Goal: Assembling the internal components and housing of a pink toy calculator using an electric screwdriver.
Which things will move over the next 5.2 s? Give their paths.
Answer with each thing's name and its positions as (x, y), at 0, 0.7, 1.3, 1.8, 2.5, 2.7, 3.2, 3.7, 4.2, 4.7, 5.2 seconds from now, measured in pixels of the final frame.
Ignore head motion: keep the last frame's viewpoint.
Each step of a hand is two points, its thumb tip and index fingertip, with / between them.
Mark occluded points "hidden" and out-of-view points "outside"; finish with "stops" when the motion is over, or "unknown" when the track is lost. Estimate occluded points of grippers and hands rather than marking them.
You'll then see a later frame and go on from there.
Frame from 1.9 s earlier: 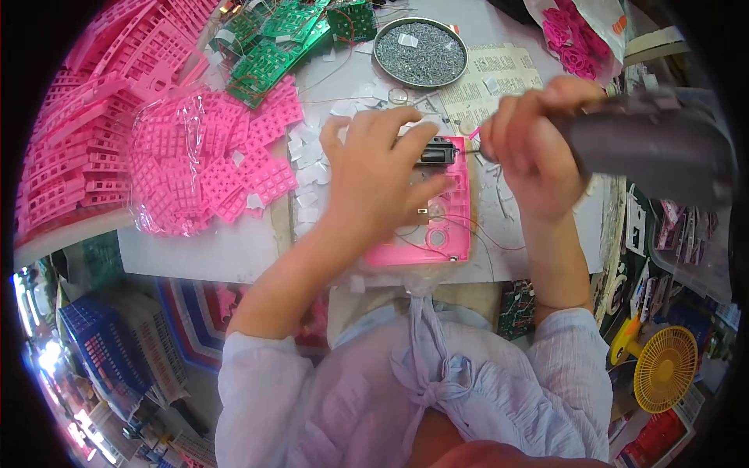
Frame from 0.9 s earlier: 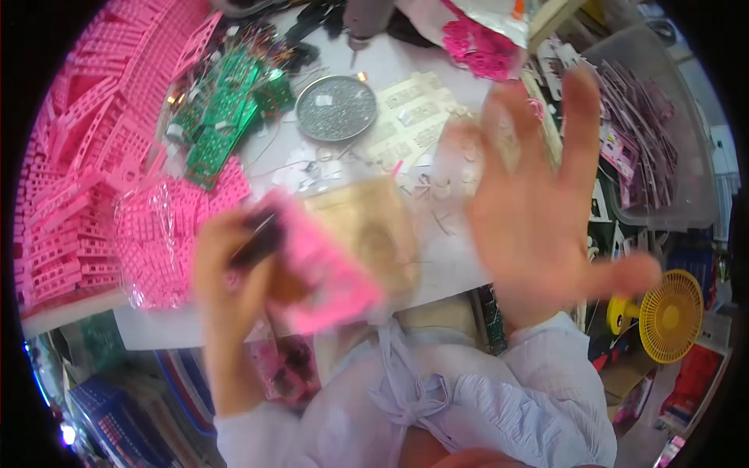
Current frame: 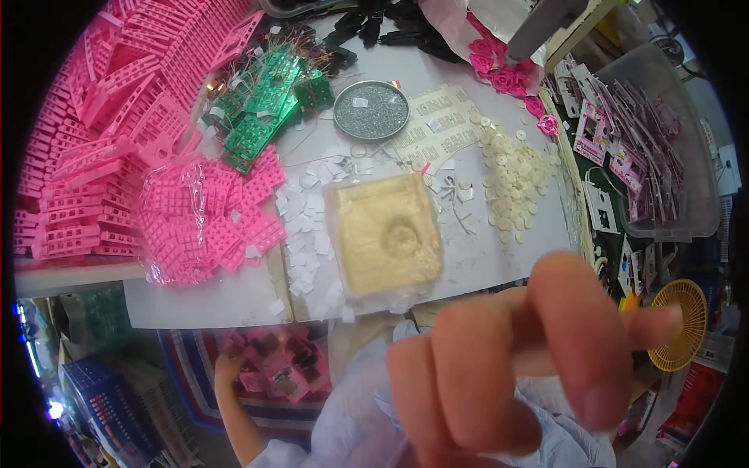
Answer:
grey electric screwdriver: (543, 26) (543, 26) (543, 26) (543, 26) (543, 26) (543, 26) (471, 3) (435, 53) stops
printed cartoon faceplate with white back: hidden hidden (613, 136) (494, 222) (456, 148) (447, 136) stops
pink housing panel with cutouts: hidden hidden hidden hidden hidden hidden hidden (284, 147) (414, 238) (299, 226) (322, 229)
left hand: (246, 356)/(241, 355) (426, 393)/(442, 382) (410, 326)/(422, 310) (435, 353)/(433, 298) (360, 457)/(450, 413) (364, 446)/(434, 386) (91, 69)/(74, 81) (231, 221)/(228, 200) (369, 282)/(368, 257) (264, 236)/(251, 213) (286, 237)/(269, 214)
right hand: (549, 464)/(512, 410) (496, 156)/(500, 129) (605, 136)/(608, 136) (539, 217)/(516, 214) (476, 129)/(471, 133) (477, 86)/(478, 66) (446, 31)/(451, 11) (449, 189)/(441, 135) (441, 227)/(425, 205) (462, 114)/(463, 104) (512, 80)/(515, 70)

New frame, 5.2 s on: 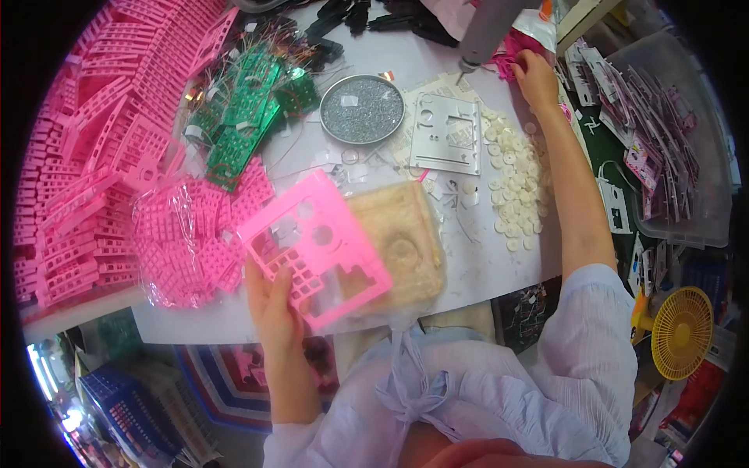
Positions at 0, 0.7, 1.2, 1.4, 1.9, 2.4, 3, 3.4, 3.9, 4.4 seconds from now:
printed cartoon faceplate with white back: (446, 133) (446, 133) (446, 133) (446, 133) (446, 133) (443, 132) (334, 257) (332, 264) (344, 268) (347, 270)
pink housing panel with cutouts: (314, 249) (396, 352) (364, 333) (293, 275) (301, 276) (314, 240) (353, 231) (356, 247) (362, 244) (359, 250)
magenta round dial: hidden (383, 263) (414, 257) (403, 257) (400, 252) (400, 252) hidden hidden hidden hidden
left hand: (277, 263)/(257, 237) (387, 284)/(403, 286) (324, 294)/(336, 282) (251, 290)/(255, 263) (253, 288)/(261, 266) (265, 263)/(284, 235) (310, 260)/(263, 228) (352, 277)/(256, 231) (359, 278)/(277, 231) (365, 275)/(278, 231)
right hand: (515, 62)/(518, 52) (401, 276)/(398, 224) (425, 248)/(426, 241) (417, 248)/(419, 242) (436, 203)/(443, 188) (455, 179)/(474, 133) (377, 279)/(360, 225) (379, 292)/(365, 237) (374, 316)/(367, 239) (381, 306)/(360, 240)

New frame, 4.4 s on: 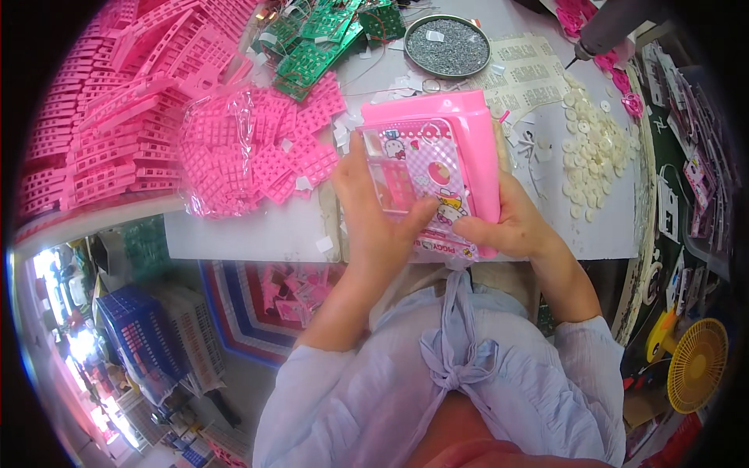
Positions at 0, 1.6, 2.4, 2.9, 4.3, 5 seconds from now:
printed cartoon faceplate with white back: (418, 190) (414, 176) (419, 136) (454, 190) (446, 144) (446, 144)
pink housing panel with cutouts: (435, 170) (418, 157) (421, 124) (463, 189) (451, 173) (451, 178)
small cream plastic disc: hidden hidden hidden hidden (499, 200) (476, 190)
left hand: (433, 201)/(350, 138) (336, 139)/(356, 130) (322, 131)/(351, 143) (405, 166)/(411, 146) (490, 197)/(495, 203) (451, 220)/(456, 204)
right hand: (451, 229)/(438, 159) (474, 225)/(461, 170) (472, 199)/(471, 155) (508, 163)/(494, 142) (499, 218)/(498, 206) (482, 182)/(483, 171)

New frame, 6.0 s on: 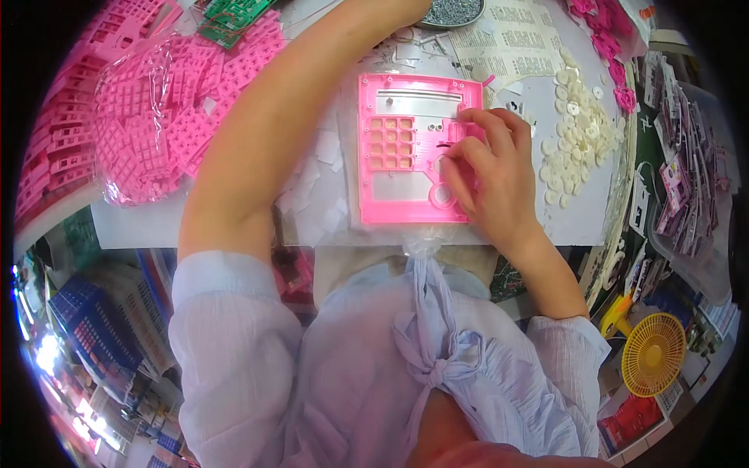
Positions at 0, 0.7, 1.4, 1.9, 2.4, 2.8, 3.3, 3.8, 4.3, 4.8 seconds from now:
grey electric screwdriver: (651, 27) (651, 27) (639, 225) (644, 202) (624, 189) (642, 194) (638, 185) (638, 195) (635, 189) (620, 181)
left hand: outside (437, 23)/(424, 20) (444, 189)/(452, 184) (435, 202)/(446, 173) (424, 197)/(441, 170) (423, 201)/(442, 168) (420, 198)/(440, 161) (441, 159)/(446, 149) (438, 155)/(439, 148) (419, 196)/(443, 174)
right hand: (456, 161)/(462, 154) (620, 118)/(646, 93) (603, 281)/(617, 194) (611, 228)/(602, 151) (552, 194)/(547, 130) (575, 188)/(577, 135) (591, 188)/(588, 118) (598, 205)/(597, 128) (599, 200)/(591, 113) (554, 176)/(547, 114)

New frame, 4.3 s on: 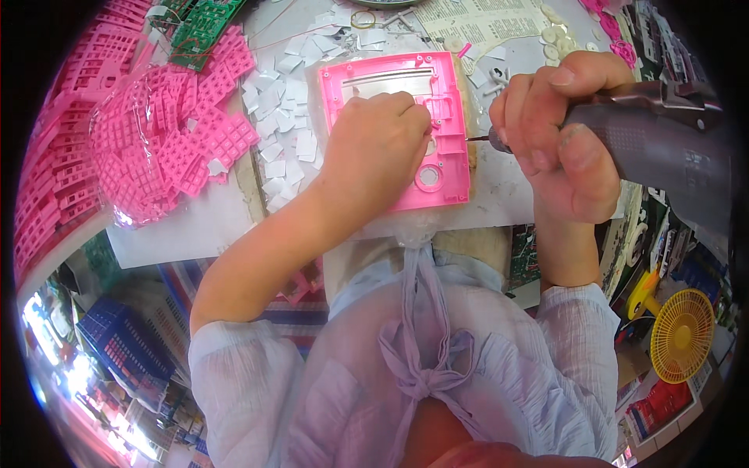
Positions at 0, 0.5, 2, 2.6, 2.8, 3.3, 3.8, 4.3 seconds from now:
grey electric screwdriver: (632, 138) (587, 116) hidden hidden hidden hidden hidden hidden
pink button keypad: hidden hidden hidden (246, 74) (235, 84) (207, 107) (319, 132) (401, 180)
pink button keypad: hidden hidden hidden (276, 88) (278, 109) (284, 91) (288, 61) (288, 61)
left hand: (422, 138)/(420, 130) (406, 184)/(429, 157) (222, 82)/(210, 78) (211, 90)/(227, 78) (197, 112)/(215, 94) (174, 131)/(190, 105) (264, 126)/(311, 97) (277, 171)/(288, 155)
right hand: (584, 159)/(549, 46) (521, 137)/(502, 64) (583, 90)/(618, 53) (295, 79)/(305, 63) (276, 79)/(286, 74) (297, 70)/(300, 63) (375, 94)/(326, 76) (404, 166)/(402, 147)

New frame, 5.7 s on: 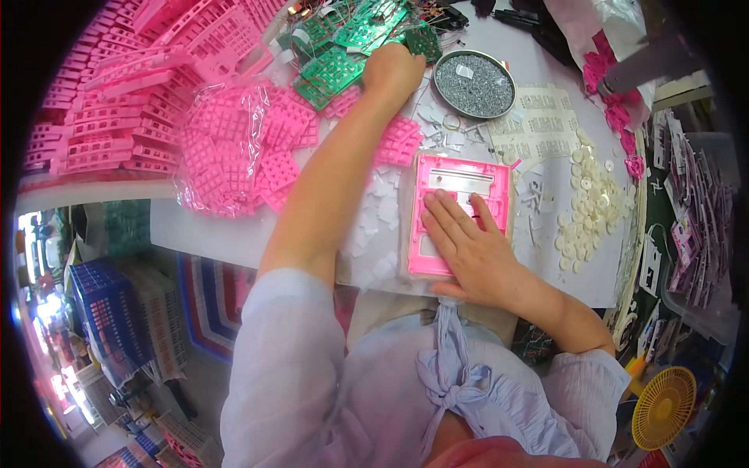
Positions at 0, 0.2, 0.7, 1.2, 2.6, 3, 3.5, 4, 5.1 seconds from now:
green and brown circuit board with wires: (419, 43) (403, 19) (379, 113) (364, 169) (376, 201) (397, 223) (411, 238) (469, 290) (439, 208)
left hand: (423, 55)/(406, 60) (415, 40)/(401, 39) (338, 154)/(330, 124) (353, 177)/(370, 161) (358, 208)/(390, 185) (388, 234)/(400, 206) (400, 245)/(416, 228) (460, 309)/(477, 288) (436, 277)/(435, 230)
right hand: (435, 288)/(431, 211) (447, 279)/(437, 210) (434, 138)/(420, 110) (489, 162)/(471, 159) (427, 168)/(380, 152) (451, 184)/(426, 207) (542, 286)/(541, 304) (489, 285)/(473, 258) (460, 229)/(454, 190)

